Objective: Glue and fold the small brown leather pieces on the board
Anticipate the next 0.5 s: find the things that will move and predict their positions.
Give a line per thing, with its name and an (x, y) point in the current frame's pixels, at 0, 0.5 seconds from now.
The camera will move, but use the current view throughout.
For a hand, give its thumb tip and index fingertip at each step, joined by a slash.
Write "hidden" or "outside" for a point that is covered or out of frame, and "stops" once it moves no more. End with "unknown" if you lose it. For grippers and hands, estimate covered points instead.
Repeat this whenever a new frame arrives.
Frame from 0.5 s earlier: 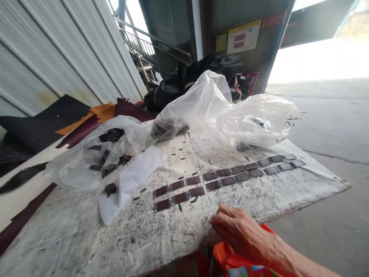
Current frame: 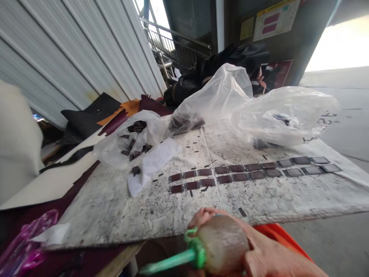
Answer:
glue squeeze bottle with green nozzle: (218, 245) (287, 207)
right hand: (262, 275)/(205, 221) (319, 210)/(268, 188)

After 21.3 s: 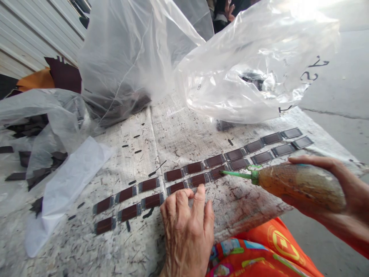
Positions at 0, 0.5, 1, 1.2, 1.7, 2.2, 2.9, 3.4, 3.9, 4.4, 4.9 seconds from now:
glue squeeze bottle with green nozzle: (296, 185) (302, 183) (308, 182) (311, 181) (317, 179) (322, 177) (331, 176) (342, 177) (348, 177) (355, 176) (347, 174)
left hand: (203, 202)/(203, 187) (211, 203)/(212, 188) (221, 195)/(222, 179) (221, 193)/(222, 179) (223, 193)/(222, 180) (231, 189)/(233, 175) (240, 185)/(239, 170) (243, 183)/(241, 169) stops
right hand: (285, 195)/(291, 165) (290, 188)/(296, 163) (294, 188)/(300, 162) (298, 187)/(304, 161) (302, 184)/(309, 160) (307, 184)/(314, 159) (317, 187)/(326, 158) (329, 185)/(335, 160) (334, 186)/(337, 160) (337, 183)/(345, 158) (329, 182)/(338, 157)

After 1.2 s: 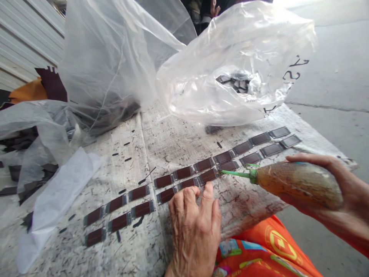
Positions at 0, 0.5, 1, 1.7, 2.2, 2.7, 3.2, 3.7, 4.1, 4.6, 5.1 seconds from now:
glue squeeze bottle with green nozzle: (294, 183) (300, 181) (306, 178) (315, 176) (325, 177) (331, 177) (339, 175) (330, 174) (346, 172) (350, 171) (354, 171)
left hand: (210, 199)/(211, 184) (212, 198)/(211, 185) (219, 194)/(221, 179) (229, 189)/(228, 174) (231, 187)/(230, 173) (231, 186)/(231, 173) stops
right hand: (282, 190)/(287, 163) (286, 187)/(293, 161) (292, 186)/(299, 159) (301, 189)/(310, 159) (313, 187)/(319, 160) (318, 187)/(322, 160) (321, 184)/(329, 157) (314, 183)/(322, 157) (328, 179)/(339, 155) (331, 177)/(343, 154) (338, 178)/(350, 155)

